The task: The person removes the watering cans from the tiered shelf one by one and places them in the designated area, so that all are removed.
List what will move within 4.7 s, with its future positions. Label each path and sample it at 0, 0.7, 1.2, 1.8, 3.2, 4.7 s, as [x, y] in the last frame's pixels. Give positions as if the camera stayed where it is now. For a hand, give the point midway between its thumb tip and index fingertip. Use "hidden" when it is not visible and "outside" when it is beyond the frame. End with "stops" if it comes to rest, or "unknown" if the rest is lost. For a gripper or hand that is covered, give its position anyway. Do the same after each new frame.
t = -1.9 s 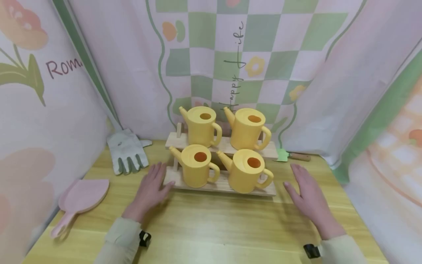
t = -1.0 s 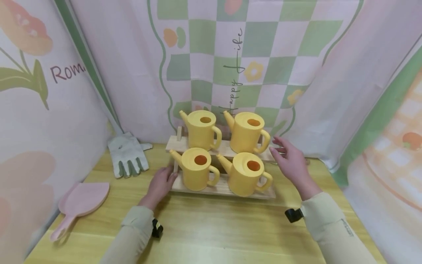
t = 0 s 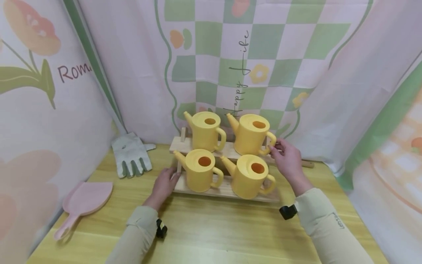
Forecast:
yellow watering can: [251, 134] [260, 128] [265, 126] [262, 131] [238, 140] [255, 133]
right hand: [279, 144] [289, 138] [295, 138] [296, 142] [275, 151] [290, 144]

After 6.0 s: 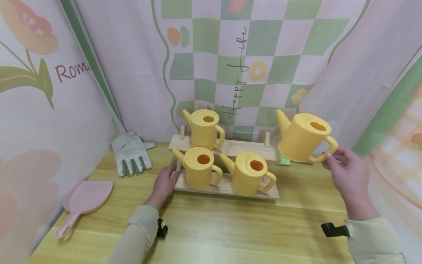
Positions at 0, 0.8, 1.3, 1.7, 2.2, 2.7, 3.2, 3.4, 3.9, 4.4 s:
yellow watering can: [305, 138] [305, 150] [296, 157] [289, 160] [285, 161] [284, 162] [285, 162] [282, 168] stops
right hand: [335, 153] [335, 164] [324, 171] [317, 173] [312, 174] [310, 175] [309, 176] [310, 175] [316, 158] [302, 150]

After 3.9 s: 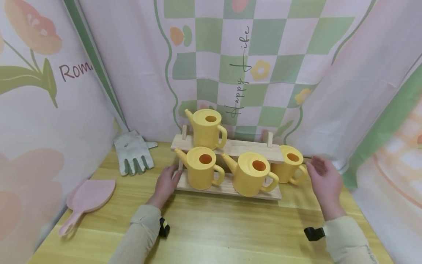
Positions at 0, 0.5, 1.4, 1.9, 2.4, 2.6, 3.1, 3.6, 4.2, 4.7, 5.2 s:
right hand: [320, 159] [305, 150] [291, 145] [289, 143] [284, 143] [281, 143] [274, 140] [263, 138] [252, 137] [243, 133] [237, 132]

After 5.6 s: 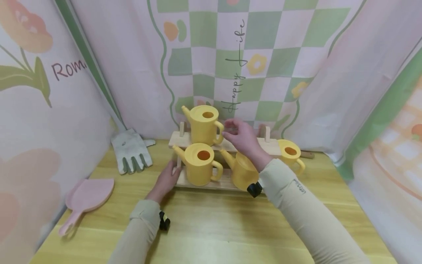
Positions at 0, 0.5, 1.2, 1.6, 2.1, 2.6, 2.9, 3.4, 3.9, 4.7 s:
yellow watering can: [204, 124] [204, 124] [203, 124] [204, 124] [205, 124] [208, 121] [210, 118] [217, 114] [227, 113] [243, 114]
right hand: [232, 128] [229, 130] [229, 131] [229, 132] [230, 132] [233, 128] [236, 126] [245, 123] [257, 121] [275, 122]

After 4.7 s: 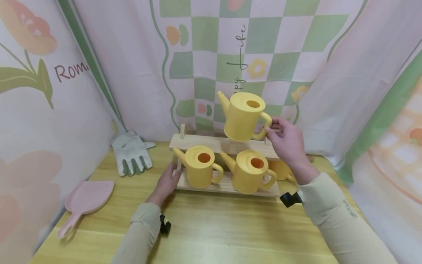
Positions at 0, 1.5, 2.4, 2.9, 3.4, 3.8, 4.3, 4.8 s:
yellow watering can: [244, 117] [279, 126] [293, 132] [302, 134] [310, 137] [318, 139] [326, 143] [332, 147]
right hand: [275, 125] [312, 135] [327, 142] [336, 146] [344, 149] [352, 152] [359, 156] [361, 161]

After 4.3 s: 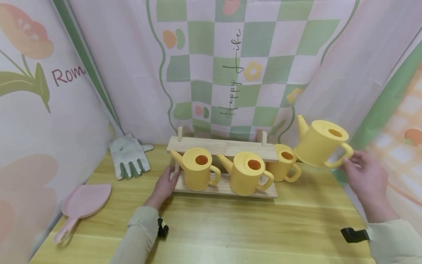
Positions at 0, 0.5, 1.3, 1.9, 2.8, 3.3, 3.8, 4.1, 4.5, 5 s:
yellow watering can: [321, 144] [327, 147] [328, 154] [323, 161] [318, 166] stops
right hand: [354, 157] [356, 161] [356, 169] [353, 174] [346, 179] [344, 181] [343, 181] [346, 178] [339, 170] [324, 168]

